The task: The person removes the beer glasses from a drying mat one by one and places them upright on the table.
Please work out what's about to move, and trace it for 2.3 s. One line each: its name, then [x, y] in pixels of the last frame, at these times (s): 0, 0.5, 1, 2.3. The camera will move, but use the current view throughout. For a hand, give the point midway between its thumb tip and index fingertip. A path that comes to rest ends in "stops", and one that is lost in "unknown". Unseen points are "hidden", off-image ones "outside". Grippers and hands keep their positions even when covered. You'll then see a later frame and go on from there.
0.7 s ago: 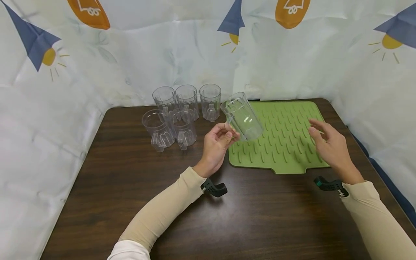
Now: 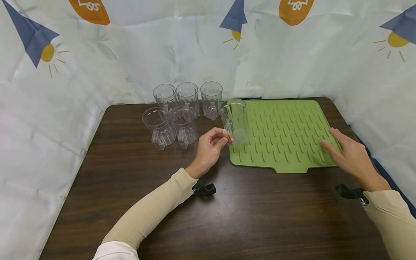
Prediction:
clear beer glass with handle: [235, 123] [225, 125] [217, 126] [212, 125]
left hand: [224, 138] [216, 142] [209, 141] [205, 143]
right hand: [324, 135] [326, 144] [325, 150] [322, 153]

